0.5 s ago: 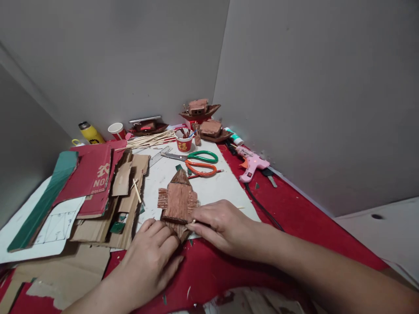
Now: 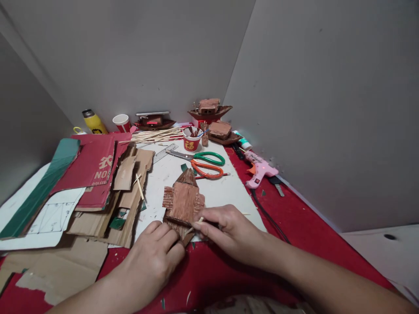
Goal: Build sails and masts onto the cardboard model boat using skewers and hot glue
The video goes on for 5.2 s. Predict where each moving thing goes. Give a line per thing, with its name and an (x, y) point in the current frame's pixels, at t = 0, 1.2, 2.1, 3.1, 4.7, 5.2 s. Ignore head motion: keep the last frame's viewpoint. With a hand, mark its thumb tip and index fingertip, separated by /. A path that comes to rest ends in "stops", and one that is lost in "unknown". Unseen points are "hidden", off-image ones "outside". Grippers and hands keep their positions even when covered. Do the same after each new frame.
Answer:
short wooden stick: hidden hidden (155, 219) (188, 225) (210, 213) (225, 217)
long wooden stick: (200, 220) (209, 214) hidden hidden (168, 254) (202, 286)
left hand: (181, 249)/(182, 256) (173, 243)/(180, 241) (156, 217)/(157, 224) (138, 194)/(139, 193) (174, 267)/(180, 225) unknown
right hand: (194, 223)/(207, 239) (202, 217)/(209, 231) (216, 222)/(215, 236) (203, 246)/(198, 253) (212, 234)/(214, 230) (210, 290)/(228, 296)

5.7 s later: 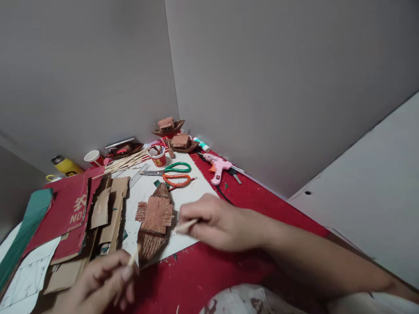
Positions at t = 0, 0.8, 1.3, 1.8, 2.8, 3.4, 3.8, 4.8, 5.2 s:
short wooden stick: (185, 226) (194, 245) (168, 254) (166, 254) (167, 266) (162, 264) (121, 233) (150, 248) (154, 244)
long wooden stick: (129, 267) (164, 243) (188, 228) (196, 238) (200, 249) (203, 235) (191, 251) (188, 226) (188, 230)
left hand: (126, 257)/(132, 264) (129, 246)/(130, 235) (156, 259)/(160, 259) (169, 254)/(171, 256) (177, 265)/(182, 278) (168, 255)/(172, 263) (123, 224)/(123, 227) (147, 251)/(152, 245) (151, 248)/(156, 244)
right hand: (183, 235)/(193, 243) (187, 247)/(194, 244) (173, 242)/(184, 265) (176, 257)/(190, 268) (194, 267)/(205, 280) (193, 246)/(205, 255) (186, 258)/(198, 262) (182, 231)/(184, 242) (184, 234)/(187, 245)

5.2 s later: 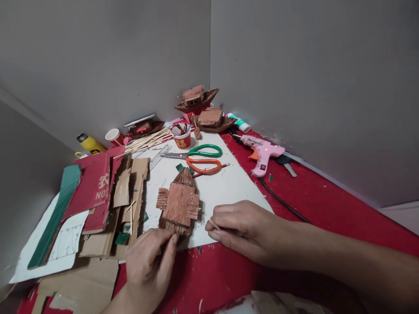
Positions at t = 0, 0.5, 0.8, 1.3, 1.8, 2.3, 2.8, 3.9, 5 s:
short wooden stick: (175, 236) (178, 238) (180, 239) (182, 240) (182, 239) (163, 232) (150, 235) (132, 234) (116, 265)
long wooden stick: (215, 225) (214, 225) (214, 226) (213, 223) (215, 217) (224, 244) (228, 248) stops
scissors with green and orange handles: (194, 158) (194, 158) (194, 158) (194, 158) (194, 158) (194, 158) (194, 158) hidden (190, 236)
left hand: (171, 239)/(178, 238) (173, 240)/(181, 236) (174, 237)/(181, 235) (179, 242)/(187, 240) (179, 240)/(185, 239) (159, 231)/(163, 239) (150, 223)/(156, 231) (130, 239)/(147, 238) (117, 268)/(139, 271)
right hand: (213, 233)/(214, 244) (212, 232)/(215, 243) (211, 231)/(215, 241) (211, 231)/(212, 239) (211, 227)/(222, 237) (231, 249)/(237, 255) (210, 182)/(207, 180) unknown

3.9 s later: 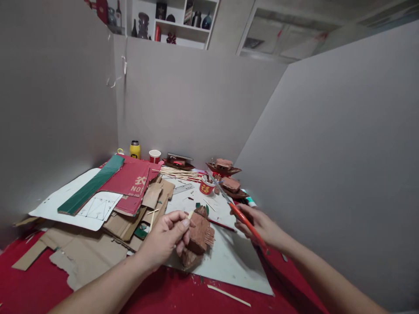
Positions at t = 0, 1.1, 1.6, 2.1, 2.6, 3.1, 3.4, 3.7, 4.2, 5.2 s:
short wooden stick: (188, 219) (184, 228) (151, 251) (153, 285) outside (187, 260) (203, 245) (201, 232) (195, 236) (188, 234)
scissors with green and orange handles: hidden (218, 245) (198, 258) (193, 280) (235, 249) (254, 267) (241, 263) (237, 262) (242, 269) (242, 269)
left hand: (193, 219)/(192, 229) (190, 228)/(198, 240) (159, 250)/(169, 252) (162, 289)/(165, 296) (160, 308)/(154, 309) (191, 246)/(186, 248) (212, 243)/(198, 234) (205, 231)/(198, 224) (196, 229)/(193, 234) (189, 229)/(183, 230)

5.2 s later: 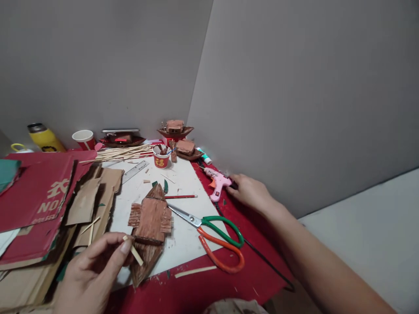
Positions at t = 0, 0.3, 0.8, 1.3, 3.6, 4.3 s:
short wooden stick: (134, 251) (134, 252) (155, 283) (226, 284) (139, 251) (128, 244)
pink hot glue gun: (218, 181) (218, 178) (223, 184) (200, 209) (192, 249) (186, 247)
left hand: (132, 246)/(128, 245) (133, 249)/(130, 244) (153, 269)/(161, 274) (227, 267)/(223, 280) (133, 250)/(138, 259) (123, 241)/(126, 250)
right hand: (229, 186)/(228, 183) (228, 182)/(227, 176) (241, 191)/(235, 177) (239, 224)/(231, 203) (173, 254)/(178, 271) (165, 249)/(180, 268)

